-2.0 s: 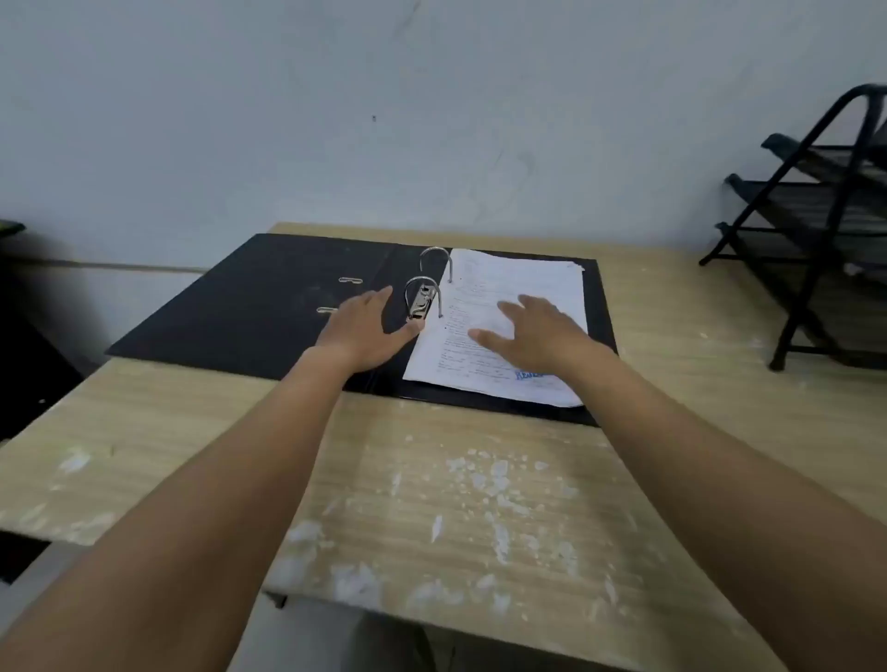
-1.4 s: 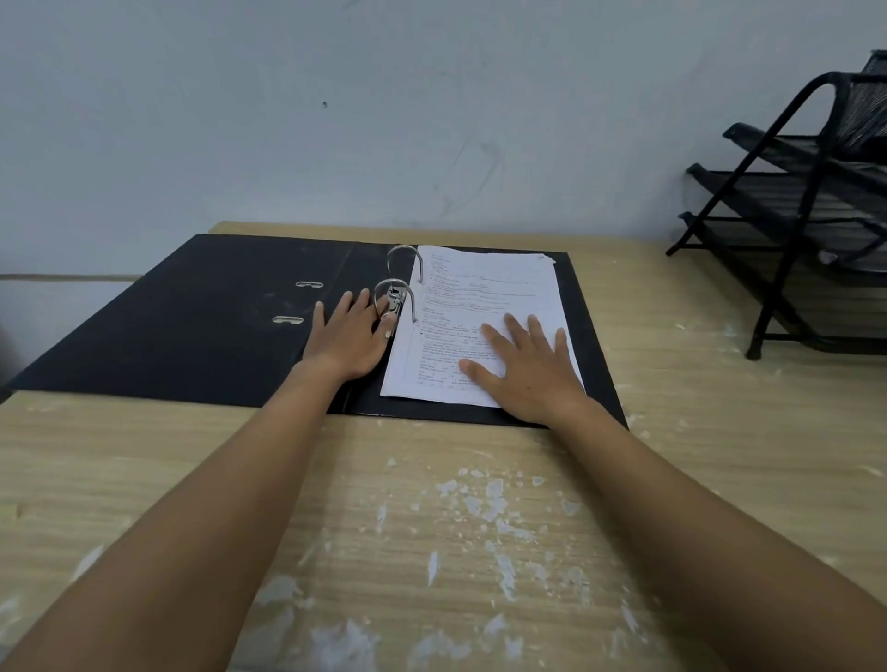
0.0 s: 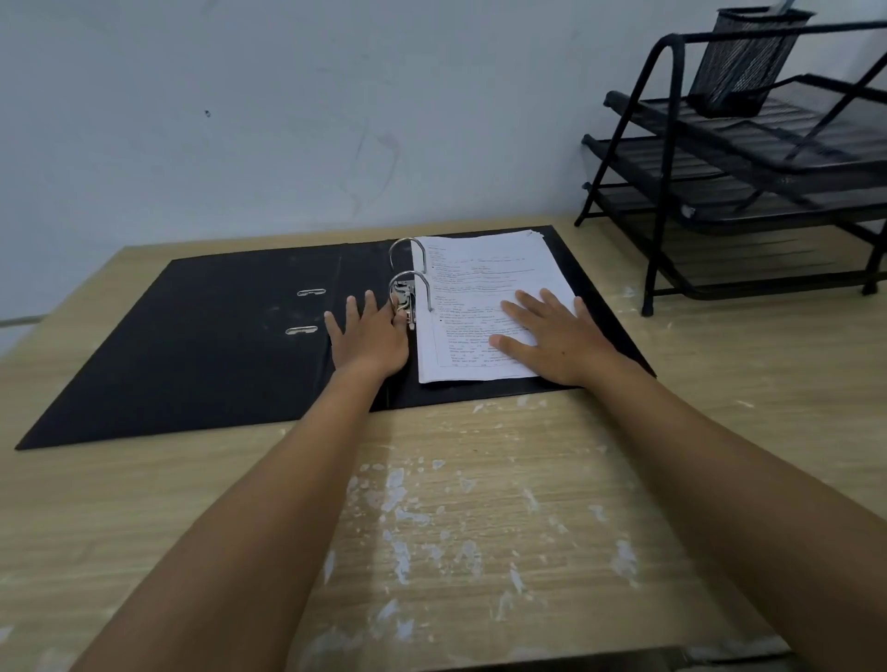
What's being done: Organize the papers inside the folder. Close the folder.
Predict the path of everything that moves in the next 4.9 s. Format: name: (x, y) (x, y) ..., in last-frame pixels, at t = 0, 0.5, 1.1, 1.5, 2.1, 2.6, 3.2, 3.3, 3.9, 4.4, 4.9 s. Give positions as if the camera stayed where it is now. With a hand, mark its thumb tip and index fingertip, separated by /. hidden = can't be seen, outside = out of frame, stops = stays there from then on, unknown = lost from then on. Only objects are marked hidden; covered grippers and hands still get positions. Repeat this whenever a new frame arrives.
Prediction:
black lever arch binder with papers: (369, 321) (372, 320) (387, 318) (385, 323) (385, 323) (385, 323) (379, 320) (376, 319) (386, 316) (389, 312) (390, 299)
left hand: (397, 312)/(391, 293) (399, 311)/(396, 290) (419, 314)/(409, 291) (409, 341)/(385, 311) (271, 376)/(231, 342) (174, 411)/(108, 382) (137, 374)/(75, 360) (122, 364)/(58, 346) (117, 351)/(46, 380) (132, 345)/(134, 347) (119, 255)/(137, 250)
right hand: (494, 339)/(504, 299) (498, 342)/(513, 302) (514, 334)/(528, 299) (496, 328)/(524, 296) (335, 371)/(357, 301) (261, 418)/(294, 349) (253, 422)/(294, 350) (251, 422)/(290, 348) (291, 383)/(265, 335) (275, 386)/(269, 334) (303, 366)/(292, 307)

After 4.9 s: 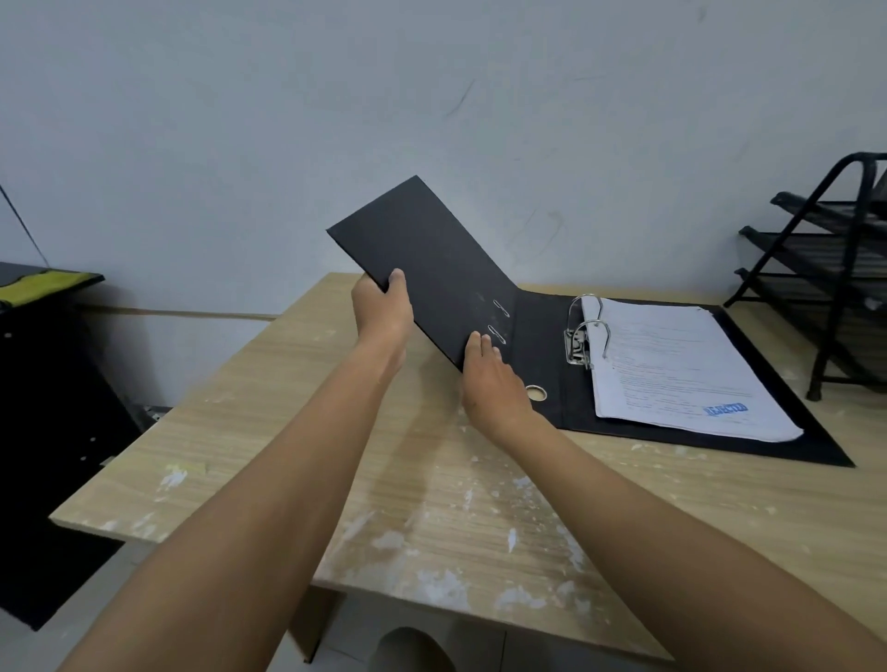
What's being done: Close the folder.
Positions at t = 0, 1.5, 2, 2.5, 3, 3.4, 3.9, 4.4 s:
black lever arch binder with papers: (561, 339) (616, 342) (641, 336) (669, 324) (661, 330) (668, 343) (644, 351) (650, 356)
left hand: (394, 275)/(406, 273) (552, 290)/(562, 269) (603, 314)/(604, 270) (636, 337)/(656, 288) (624, 357)/(653, 310) (559, 368)/(610, 322) (542, 372)/(594, 332) (540, 381)/(595, 346)
right hand: (483, 380)/(480, 333) (542, 385)/(574, 328) (668, 381)/(704, 295) (746, 324)/(741, 242) (767, 327)/(726, 284) (778, 354)/(730, 307) (751, 406)/(707, 340) (762, 421)/(713, 356)

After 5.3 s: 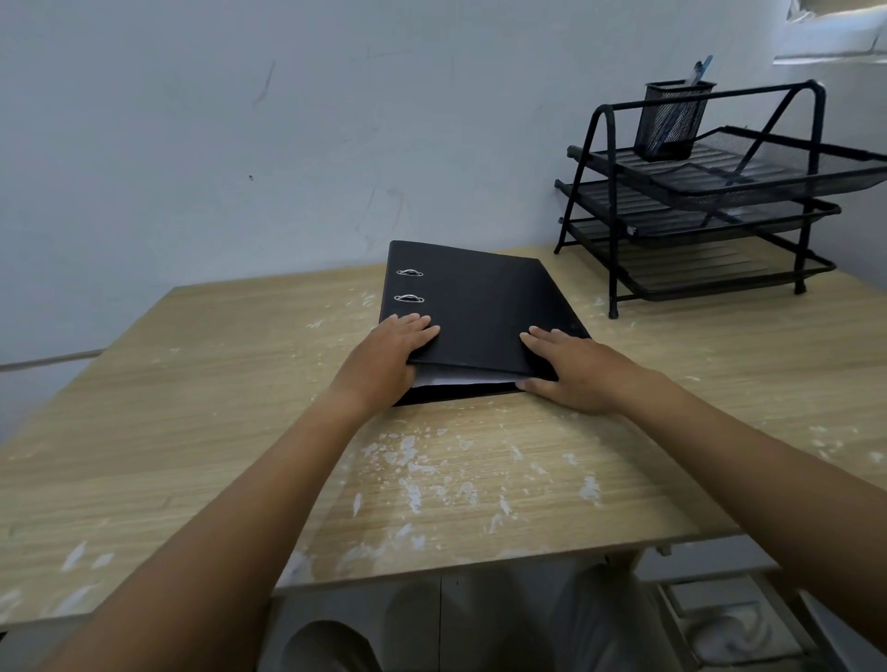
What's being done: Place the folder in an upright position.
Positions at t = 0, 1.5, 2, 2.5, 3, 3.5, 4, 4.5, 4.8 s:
black lever arch binder with papers: (474, 319) (476, 319) (464, 330) (460, 333) (461, 332) (456, 332) (451, 332) (440, 334) (423, 346)
left hand: (407, 356)/(435, 316) (424, 313)/(408, 301) (424, 326)/(397, 314) (436, 330)/(399, 324) (368, 340)/(362, 300) (375, 359)/(384, 285) (378, 358)/(395, 281) (385, 370)/(387, 293) (374, 387)/(366, 308)
right hand: (520, 383)/(521, 328) (474, 329)/(494, 308) (475, 332)/(484, 311) (471, 320)/(481, 305) (432, 333)/(460, 317) (377, 368)/(444, 317) (401, 378)/(438, 318) (423, 397)/(443, 318) (427, 413)/(431, 324)

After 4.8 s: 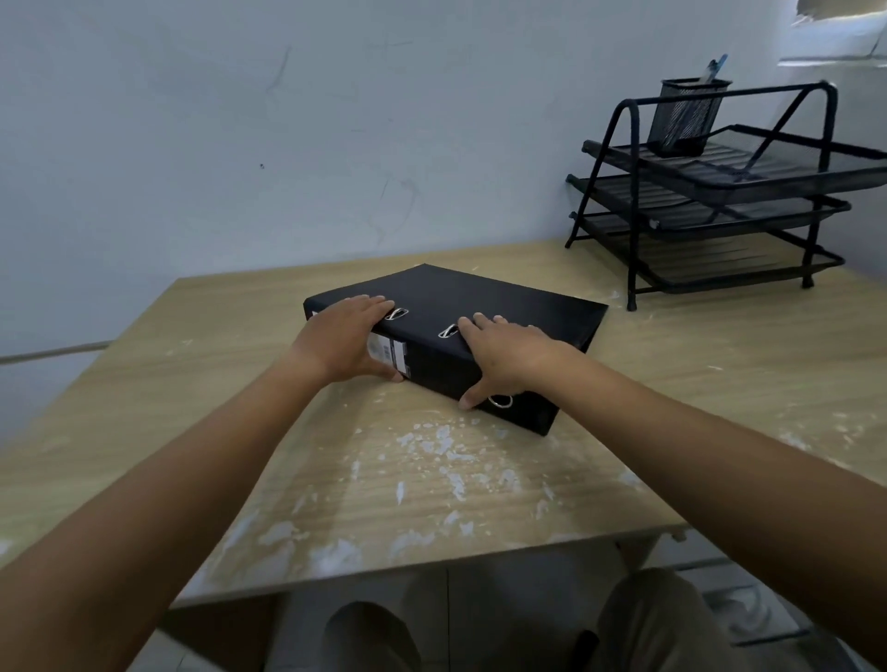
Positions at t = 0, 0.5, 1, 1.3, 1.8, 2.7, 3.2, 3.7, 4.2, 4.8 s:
black lever arch binder with papers: (452, 337) (430, 338) (429, 331) (429, 332) (432, 332) (419, 289) (367, 239) (288, 242) (258, 247) (211, 239)
left hand: (403, 377)/(391, 298) (407, 392)/(375, 322) (411, 390)/(383, 322) (409, 393)/(385, 316) (430, 393)/(416, 310) (411, 352)/(381, 280) (396, 300)/(335, 252) (348, 296)/(271, 270) (345, 323)/(245, 280) (277, 320)/(215, 288)
right hand: (460, 403)/(460, 315) (494, 393)/(460, 315) (484, 377)/(471, 305) (475, 378)/(476, 305) (527, 350)/(563, 316) (501, 240)/(520, 235) (369, 115)/(458, 12) (203, 162)/(303, 54) (173, 215)/(271, 120) (128, 226)/(213, 133)

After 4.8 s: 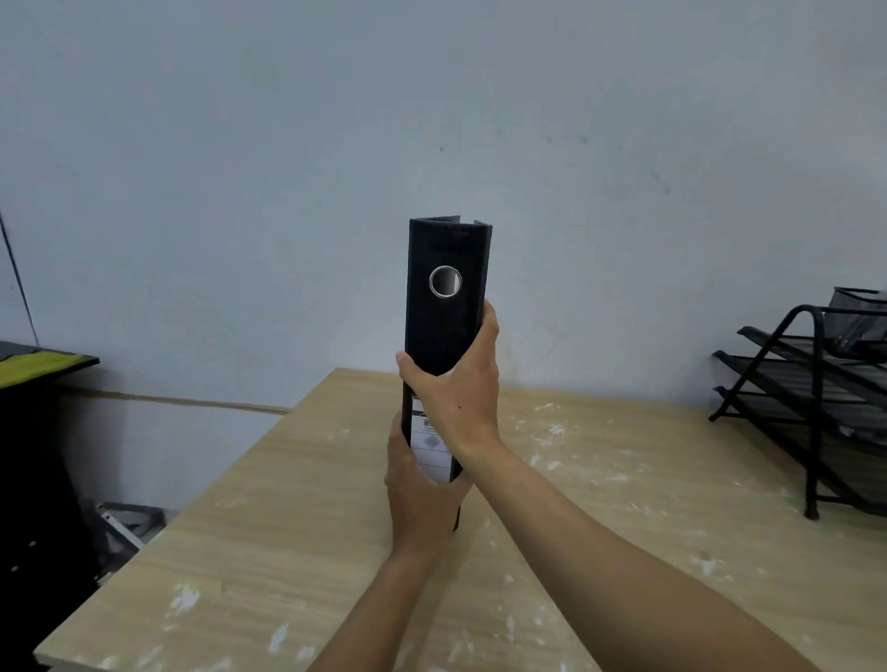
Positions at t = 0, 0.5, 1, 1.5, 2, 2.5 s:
black lever arch binder with papers: (443, 371) (339, 328) stops
left hand: (474, 450)/(418, 404) (366, 393)/(328, 359) (355, 375)/(330, 363) (369, 390)/(321, 354) (368, 392)/(320, 356) (349, 379)/(309, 344)
right hand: (399, 355)/(474, 297) (299, 309)/(365, 266) (298, 312)/(362, 272) (298, 315)/(361, 274) (299, 316)/(361, 281) (351, 289)/(384, 278)

